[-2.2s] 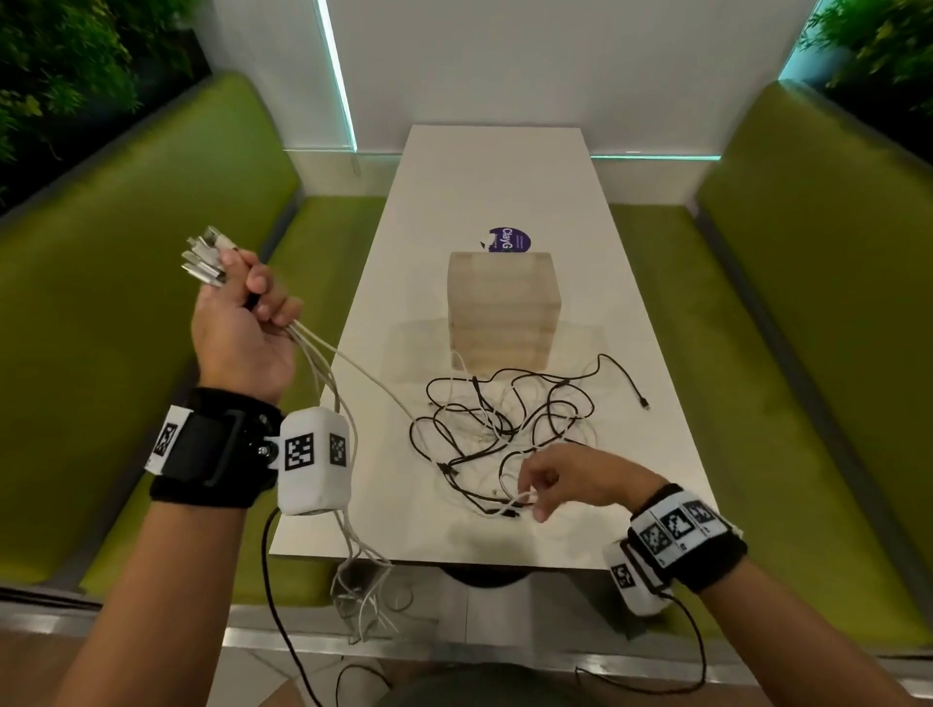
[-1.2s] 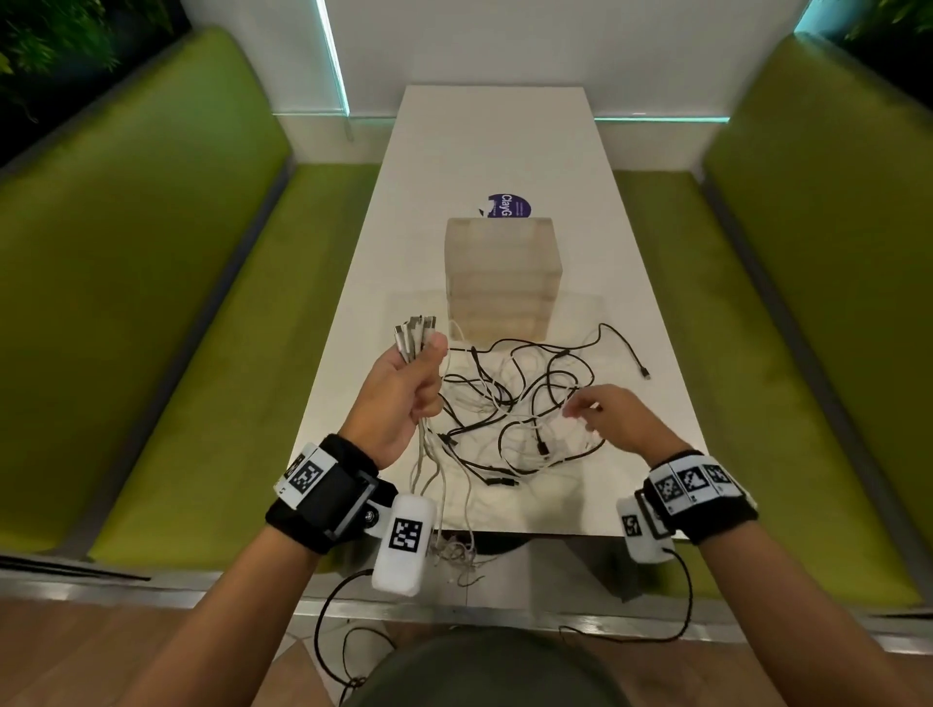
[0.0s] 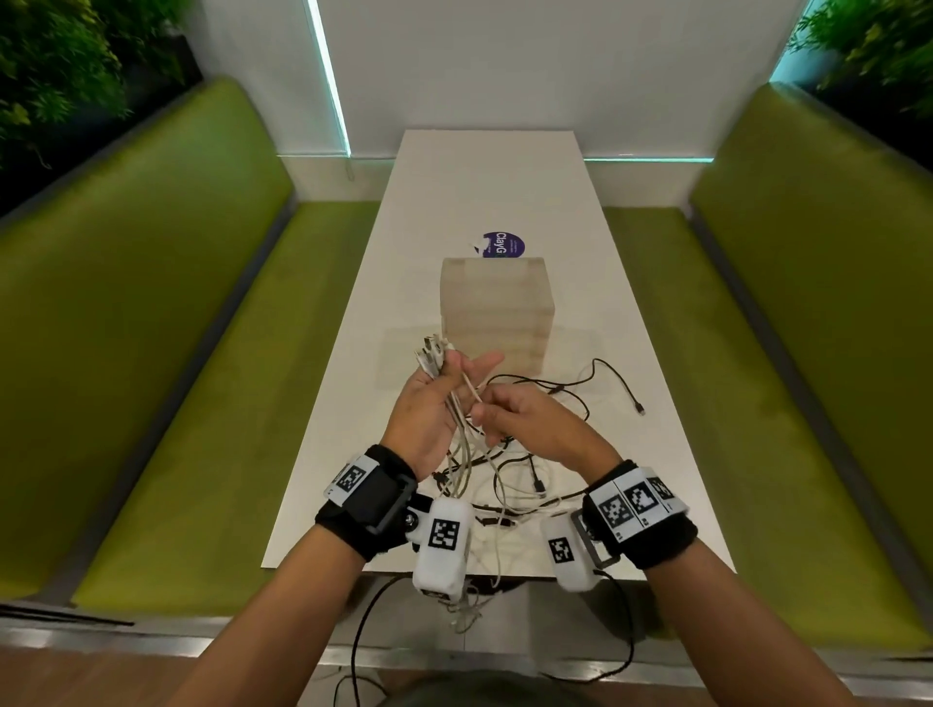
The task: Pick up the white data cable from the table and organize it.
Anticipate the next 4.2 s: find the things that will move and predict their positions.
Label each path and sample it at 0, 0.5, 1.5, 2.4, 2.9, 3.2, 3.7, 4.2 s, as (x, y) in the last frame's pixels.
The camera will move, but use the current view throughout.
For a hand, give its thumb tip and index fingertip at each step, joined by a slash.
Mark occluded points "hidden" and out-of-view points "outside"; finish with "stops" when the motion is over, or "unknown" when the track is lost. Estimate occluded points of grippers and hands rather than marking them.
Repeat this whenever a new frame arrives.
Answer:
bundle of data cables: (459, 430) (403, 411) (443, 388) (303, 407) (334, 434) (376, 507) (379, 508) (384, 486)
white data cable: (474, 396) (451, 388) (463, 378) (379, 391) (399, 470) (427, 529) (425, 606) (417, 561)
left hand: (456, 354)/(470, 372) (362, 302)/(387, 322) (475, 378)/(481, 396) (287, 308)/(295, 331) (346, 336)/(346, 364) (432, 454)/(416, 483) (426, 419)/(425, 450) (409, 383)/(411, 419)
right hand: (467, 407)/(474, 422) (490, 407)/(514, 431) (478, 368)/(484, 375) (512, 430)/(510, 435) (479, 560)/(483, 562) (515, 550)/(494, 532) (473, 570)/(467, 574) (457, 532)/(433, 497)

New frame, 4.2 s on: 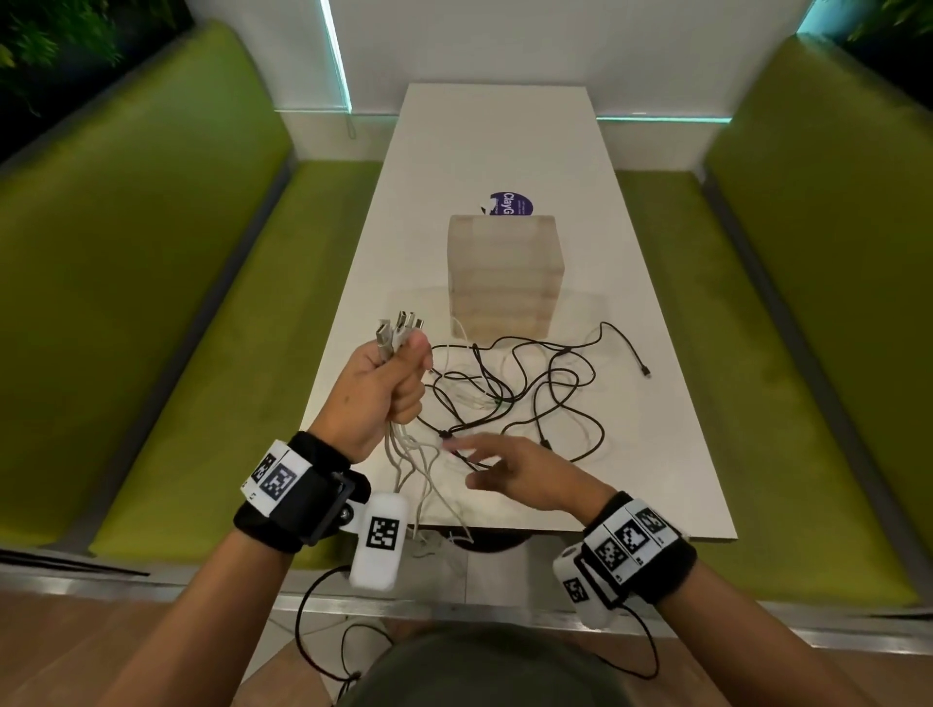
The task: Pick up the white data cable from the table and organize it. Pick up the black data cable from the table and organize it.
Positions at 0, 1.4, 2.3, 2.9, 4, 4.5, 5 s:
bundle of data cables: (395, 434) (429, 383) (417, 365) (326, 332) (371, 416) (385, 393) (445, 362)
white data cable: (474, 379) (473, 343) (431, 386) (384, 392) hidden hidden hidden
black data cable: (557, 347) (557, 347) (557, 347) (557, 347) (552, 344) (544, 336) (463, 323)
left hand: (419, 334)/(422, 370) (452, 293)/(463, 317) (392, 247)/(427, 274) (230, 173)/(287, 195) (362, 297)/(375, 334) (389, 293)/(387, 307) (456, 270)/(484, 271)
right hand: (464, 485)/(441, 451) (481, 357)/(473, 337) (442, 403)/(425, 384) (429, 409)/(426, 375) (638, 385)/(629, 367) (646, 338)/(630, 321) (494, 278)/(475, 248)

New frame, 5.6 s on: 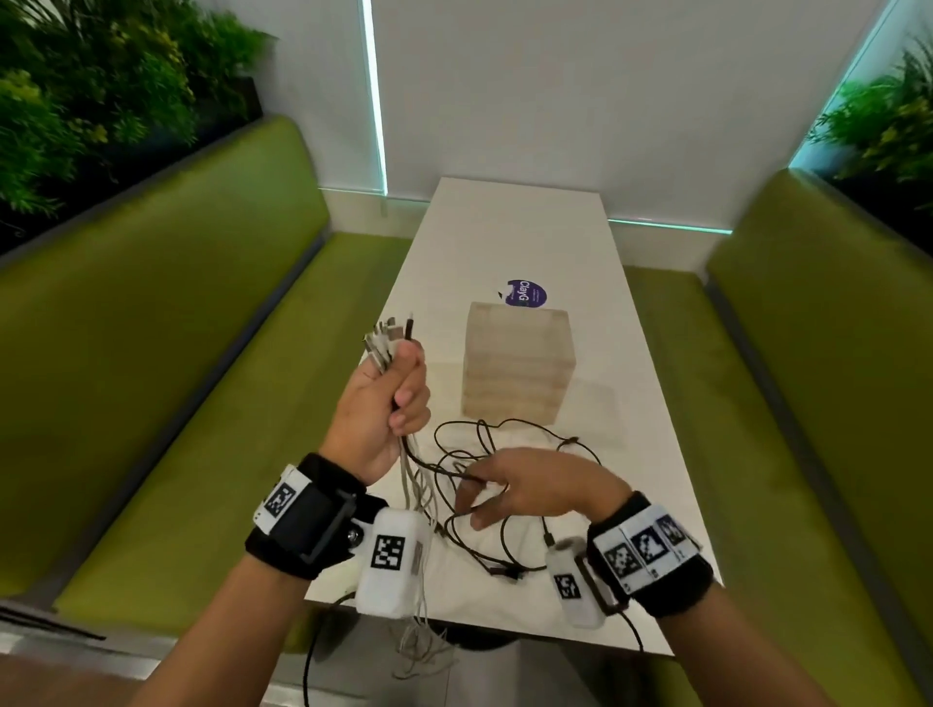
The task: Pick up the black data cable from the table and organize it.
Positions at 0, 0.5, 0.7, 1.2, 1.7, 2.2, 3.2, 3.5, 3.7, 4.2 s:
bundle of data cables: (408, 464) (372, 454) (419, 482) (370, 460) (424, 492) (428, 486) (394, 464) (397, 471) (399, 476) (401, 487)
black data cable: (452, 471) (477, 353) (410, 379) (455, 387) (477, 410) (496, 399) (456, 451) (468, 444) (475, 436) (483, 428)
left hand: (406, 343)/(416, 363) (374, 339)/(392, 361) (471, 381)/(471, 397) (354, 317)/(366, 352) (478, 392)/(482, 399) (470, 370)/(474, 396) (393, 342)/(405, 368) (401, 345)/(416, 372) (410, 351)/(425, 380) (414, 362)/(430, 389)
right hand: (470, 521)/(460, 508) (519, 408)/(510, 427) (478, 388)/(476, 405) (524, 422)/(520, 442) (487, 392)/(476, 400) (468, 398)/(474, 415) (528, 407)/(511, 403) (570, 401)/(543, 390) (581, 409)/(560, 395) (590, 411)/(566, 398)

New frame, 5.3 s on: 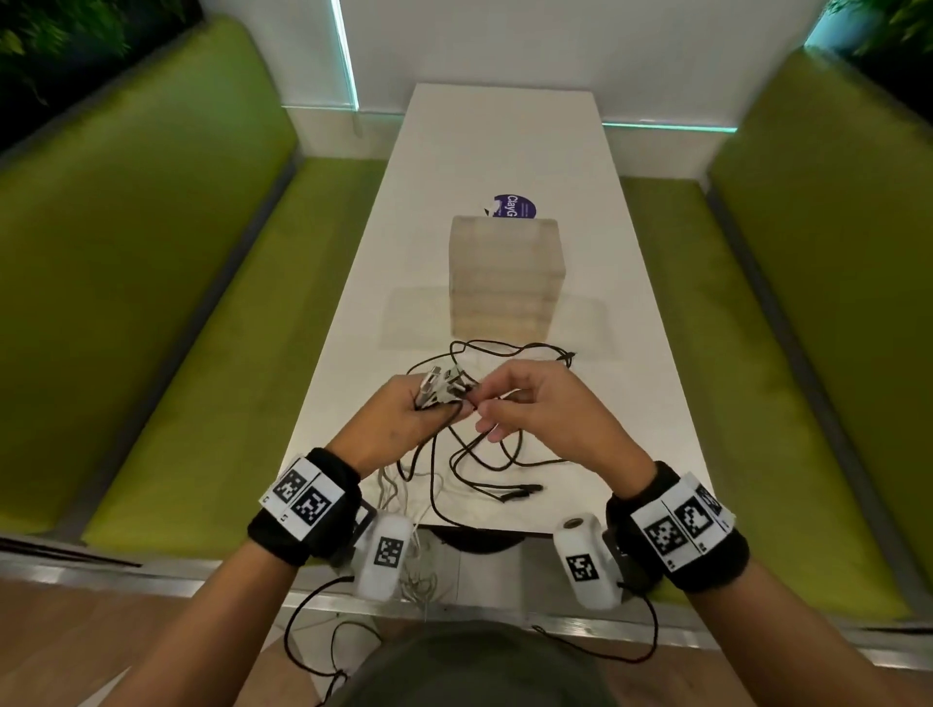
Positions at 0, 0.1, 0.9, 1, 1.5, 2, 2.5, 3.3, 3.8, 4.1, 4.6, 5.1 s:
bundle of data cables: (394, 474) (391, 470) (376, 419) (377, 418) (414, 416) (439, 413) (385, 390) (402, 395) (381, 390) (383, 365) (416, 402) (424, 398)
black data cable: (455, 430) (455, 431) (453, 452) (454, 447) (443, 438) (442, 438) (440, 439) (425, 431) (410, 428) (417, 415) hidden hidden
black data cable: (481, 474) (481, 474) (481, 474) (495, 414) (497, 385) (465, 371) (445, 375) (440, 318) (438, 272) (460, 193) (462, 269) (454, 297)
black data cable: (522, 459) (522, 459) (522, 459) (522, 459) (522, 459) (522, 459) (522, 459) (522, 459) (522, 360) (527, 326) (492, 380) (492, 380)
left hand: (467, 400)/(464, 408) (460, 397)/(465, 375) (392, 310)/(401, 330) (388, 305)/(394, 328) (433, 317)/(445, 343) (470, 328)/(493, 353) (374, 274)/(393, 295) (422, 301)/(435, 304) (401, 295)/(410, 290) (399, 257)/(408, 254) (455, 311)/(447, 313) (449, 310)/(456, 318)
right hand: (485, 409)/(479, 399) (499, 420)/(495, 417) (533, 487)/(527, 483) (535, 488)/(527, 473) (526, 399)/(515, 394) (476, 320)/(490, 302) (470, 409)/(471, 409) (448, 341)/(466, 354) (473, 273)/(475, 272) (492, 144)/(512, 145) (464, 302)/(484, 309) (452, 330)/(477, 334)

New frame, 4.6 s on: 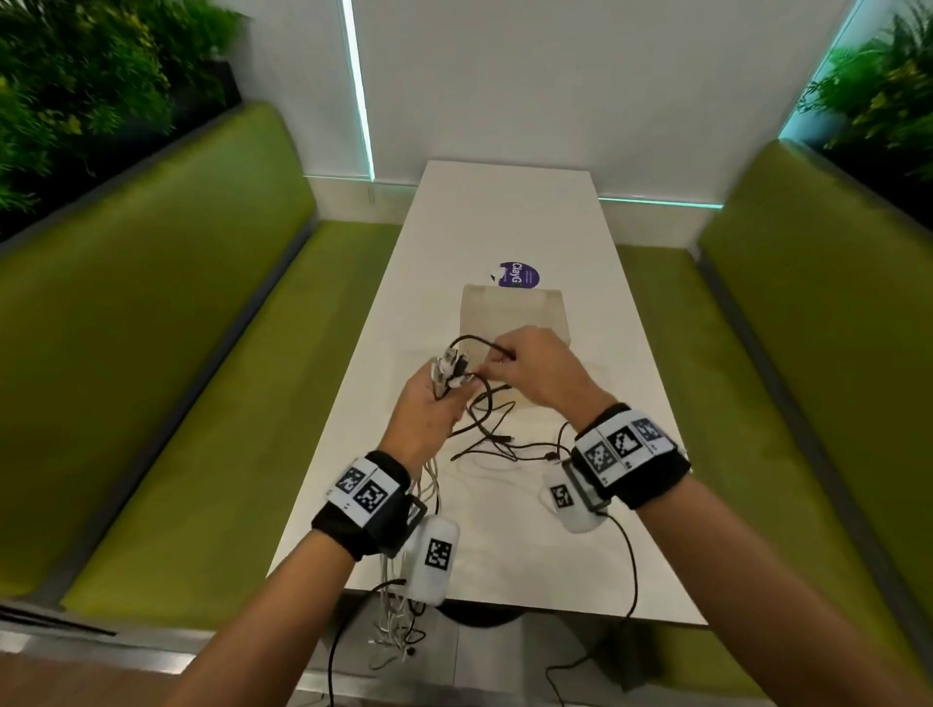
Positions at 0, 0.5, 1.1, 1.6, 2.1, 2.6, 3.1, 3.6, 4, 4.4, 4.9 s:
bundle of data cables: (430, 469) (438, 465) (414, 439) (400, 459) (433, 474) (376, 442) (327, 424) (366, 438) (399, 463) (413, 483) (410, 480)
black data cable: (484, 350) (473, 375) (478, 369) (467, 410) (480, 384) (454, 367) (421, 340) (439, 344) (470, 423) (482, 480) (489, 514)
black data cable: (518, 449) (518, 449) (518, 449) (509, 450) (503, 438) (561, 492) stops
left hand: (470, 380)/(463, 383) (464, 379)/(472, 389) (418, 346)/(418, 336) (423, 366)/(425, 376) (463, 393)/(469, 399) (386, 345)/(379, 354) (307, 317)/(306, 320) (363, 333)/(366, 340) (433, 376)/(432, 384) (486, 430)/(483, 436) (473, 411)/(478, 382)
right hand: (477, 370)/(496, 378) (465, 397)/(491, 403) (509, 404)/(519, 405) (502, 379)/(501, 381) (491, 376)/(478, 367) (518, 405)/(532, 401) (553, 436)/(554, 399) (534, 390)/(534, 396) (510, 412)/(498, 408) (487, 407)/(479, 397) (475, 449)/(460, 434)

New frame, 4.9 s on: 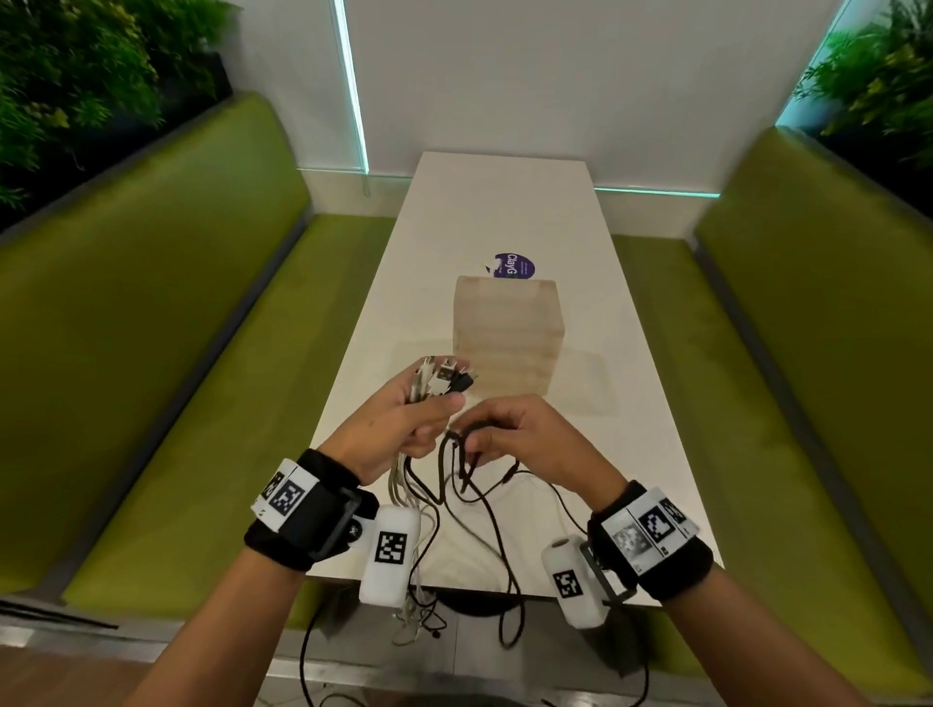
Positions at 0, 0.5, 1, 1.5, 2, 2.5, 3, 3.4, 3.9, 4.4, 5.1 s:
bundle of data cables: (401, 469) (391, 453) (395, 449) (401, 444) (402, 448) (401, 449) (393, 454) (410, 443) (349, 403) (432, 464) (358, 432)
black data cable: (481, 503) (465, 576) (471, 590) (483, 551) (473, 615) (448, 558) hidden hidden hidden hidden hidden
black data cable: (551, 488) (551, 488) (551, 488) (551, 488) (551, 488) (551, 488) (537, 443) (481, 434) (470, 471) (467, 449) (458, 446)
left hand: (463, 400)/(469, 371) (432, 362)/(428, 339) (434, 359)/(428, 337) (441, 356)/(440, 337) (440, 361)/(448, 348) (429, 350)/(438, 362) (401, 357)/(405, 378) (413, 353)/(432, 364) (302, 291)/(336, 291) (473, 370)/(490, 382) (363, 325)/(366, 346)
right hand: (467, 438)/(452, 424) (464, 593)/(490, 599) (502, 659)/(470, 641) (486, 539)/(494, 509) (487, 649)/(478, 617) (494, 507)/(490, 498) (476, 445)/(476, 449) (457, 445)/(447, 444) (504, 482)/(510, 509) (481, 411)/(472, 435) (537, 444)/(525, 465)

